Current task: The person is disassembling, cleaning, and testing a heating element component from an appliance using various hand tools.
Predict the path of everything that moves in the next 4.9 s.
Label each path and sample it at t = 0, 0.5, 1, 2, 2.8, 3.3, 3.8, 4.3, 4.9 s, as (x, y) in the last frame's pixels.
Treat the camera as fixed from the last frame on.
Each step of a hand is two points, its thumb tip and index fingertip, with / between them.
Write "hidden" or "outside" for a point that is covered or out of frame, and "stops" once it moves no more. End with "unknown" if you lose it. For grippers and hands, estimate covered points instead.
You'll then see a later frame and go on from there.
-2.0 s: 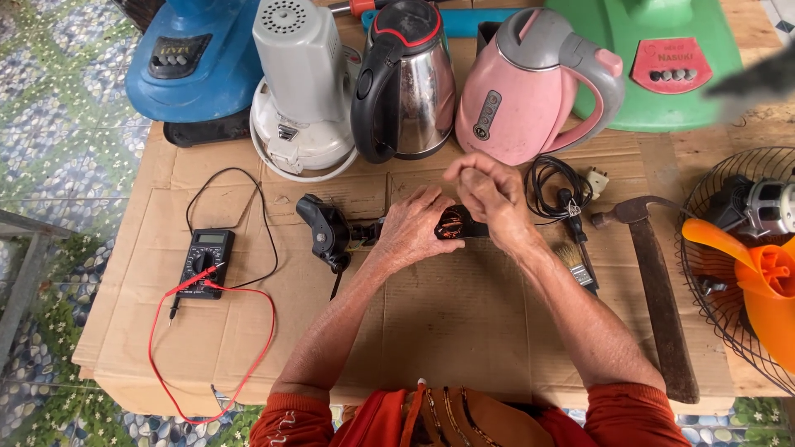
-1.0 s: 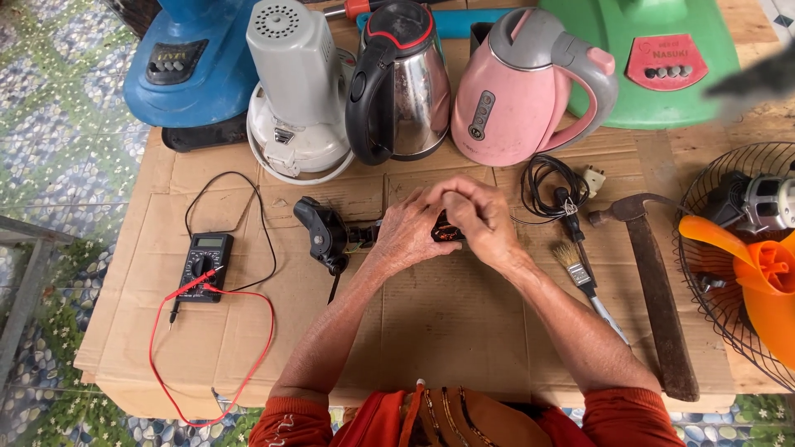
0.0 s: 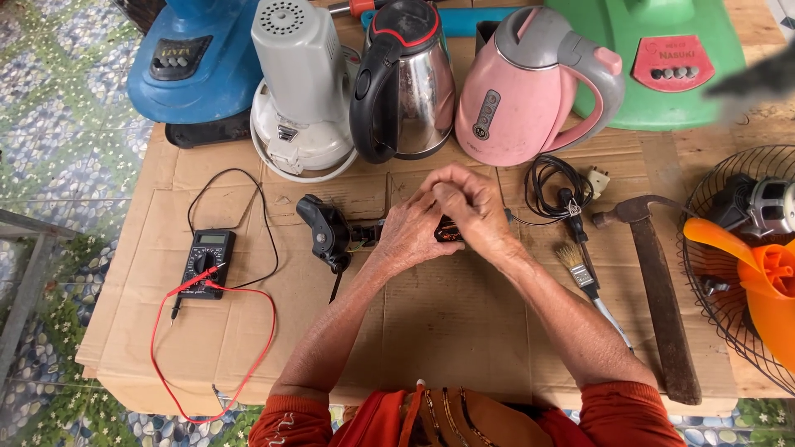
left hand: (459, 247)/(446, 210) (462, 246)/(445, 215) (458, 246)/(446, 211) (459, 246)/(449, 207) (453, 244)/(441, 219) (458, 241)/(445, 208) (460, 247)/(449, 208) (477, 245)/(455, 209) (476, 245)/(455, 210)
right hand: (437, 186)/(422, 184) (422, 190)/(410, 191) (453, 197)/(437, 197) (470, 175)/(451, 170) (445, 210)/(427, 211) (456, 191)/(432, 194) (470, 160)/(448, 161) (460, 167)/(441, 171) (479, 158)/(458, 157)

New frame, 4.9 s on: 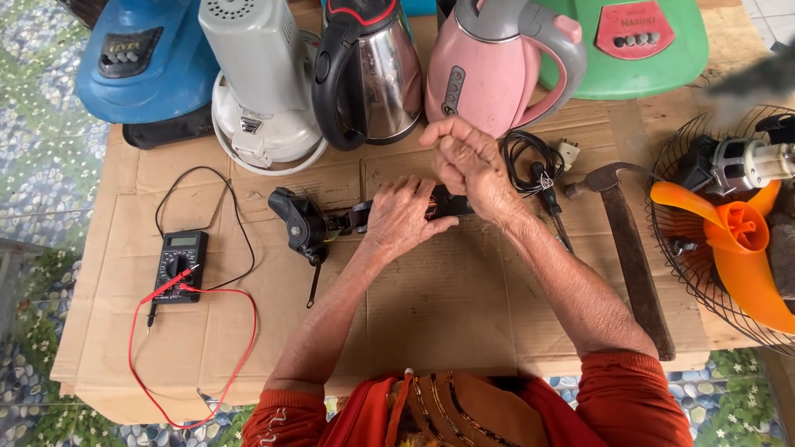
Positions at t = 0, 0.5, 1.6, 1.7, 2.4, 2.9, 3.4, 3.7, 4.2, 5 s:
right hand: (443, 135)/(423, 135) (510, 167)/(479, 169) (484, 158)/(465, 161) (466, 166)/(446, 170) (468, 137)/(446, 141) (464, 143)/(443, 145) (434, 142)/(412, 144) (486, 161)/(465, 162) (482, 187)/(472, 178) (471, 213)/(468, 194)

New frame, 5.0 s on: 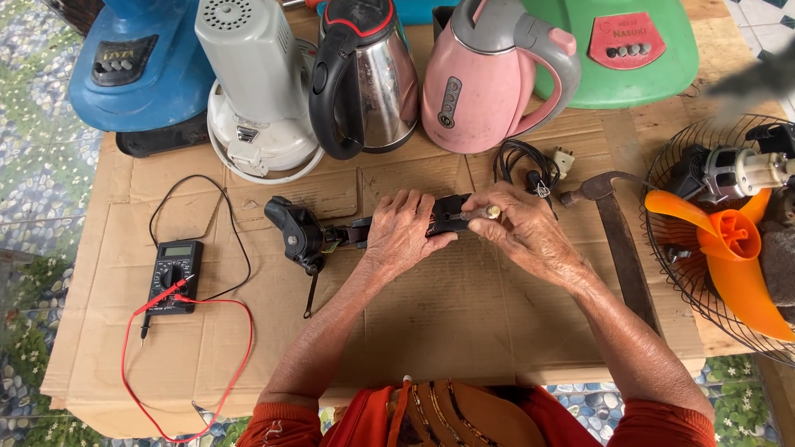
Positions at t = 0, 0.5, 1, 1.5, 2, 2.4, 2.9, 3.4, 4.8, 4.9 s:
clear-handled tester screwdriver: (482, 214) (482, 204) (485, 204) (461, 216) hidden hidden hidden hidden (490, 210) (488, 213)
right hand: (470, 224)/(466, 204) (481, 208)/(485, 188) (487, 207)/(491, 190) (461, 225)/(446, 198) (459, 214)/(467, 212) (489, 215)/(473, 208) (467, 232)/(471, 229) (462, 236)/(478, 220) (491, 213)/(495, 204) (488, 216)/(493, 211)

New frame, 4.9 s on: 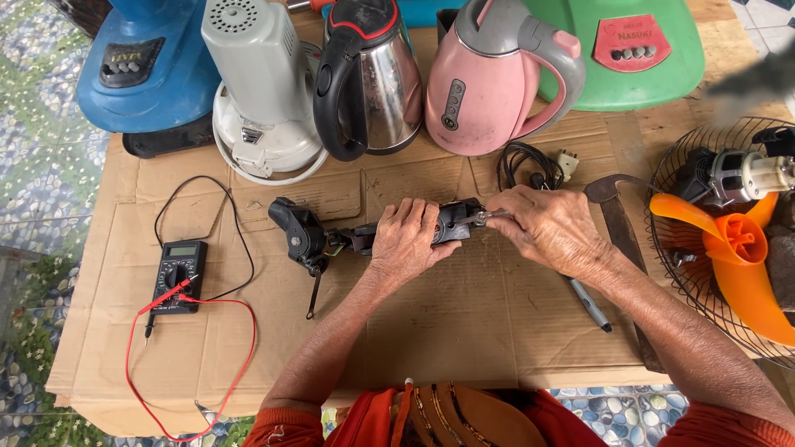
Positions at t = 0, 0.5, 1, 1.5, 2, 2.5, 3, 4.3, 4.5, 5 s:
right hand: (490, 219)/(495, 213) (484, 240)/(475, 224) (474, 227)/(475, 224) (459, 220)/(461, 213) (455, 215)/(475, 204) (471, 220)/(477, 216) (470, 215)/(470, 210) (466, 233)/(464, 207) (459, 224)/(462, 210) (463, 227)/(476, 222)

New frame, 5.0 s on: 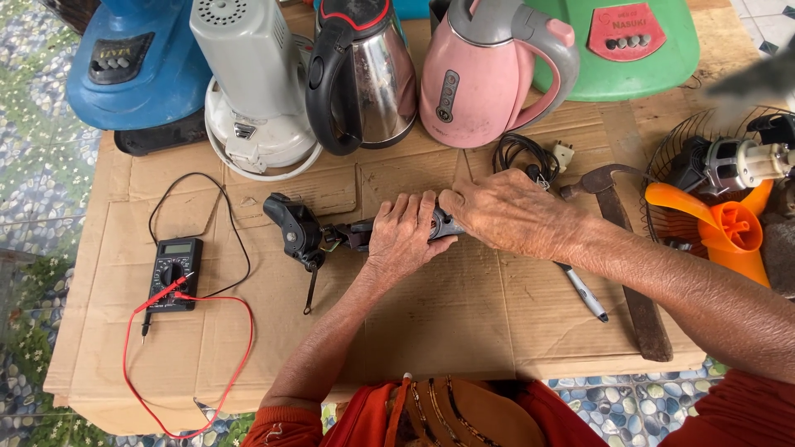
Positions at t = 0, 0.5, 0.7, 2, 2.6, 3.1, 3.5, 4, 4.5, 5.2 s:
black appliance housing with orange dial: (406, 226) (406, 227) (406, 227) (404, 227) (405, 227) (405, 226) (406, 228) (404, 225) (406, 198) (406, 197)
clear-handled tester screwdriver: hidden hidden hidden hidden hidden hidden hidden hidden (504, 252) (475, 258)
left hand: (450, 238)/(432, 195) (448, 239)/(431, 196) (447, 241)/(432, 198) (448, 238)/(429, 200) (446, 239)/(429, 200) (449, 239)/(430, 199) (449, 238)/(430, 199) (446, 239)/(428, 198) (446, 205)/(420, 182) (441, 165)/(425, 183)
right hand: (457, 219)/(470, 214) (447, 239)/(459, 216) (456, 222)/(463, 211) (454, 229)/(464, 214) (457, 218)/(467, 208) (459, 217)/(476, 211) (461, 220)/(461, 213) (457, 216)/(467, 209) (523, 260)/(527, 246) (475, 236)/(475, 207)

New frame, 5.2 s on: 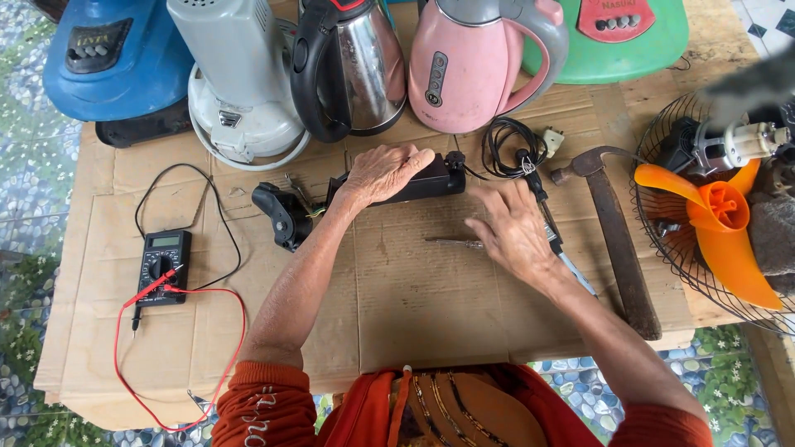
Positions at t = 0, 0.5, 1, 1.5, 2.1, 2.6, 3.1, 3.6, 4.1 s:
black appliance housing with orange dial: (400, 184) (388, 182) (388, 180) (392, 178) (388, 189) (402, 207) (408, 202) (414, 204) (408, 202)
left hand: (435, 150)/(419, 170) (397, 120)/(412, 134) (373, 216)/(363, 156) (366, 205)/(364, 159) (369, 211)/(357, 177) (381, 231)/(371, 196) (378, 234)/(382, 187) (389, 245)/(389, 194) (412, 246)/(411, 189)
right hand: (470, 222)/(470, 192) (423, 204)/(420, 152) (431, 206)/(421, 153) (432, 203)/(422, 152) (427, 209)/(416, 156) (441, 220)/(429, 174) (449, 210)/(435, 171) (461, 214)/(444, 159) (443, 223)/(436, 178)

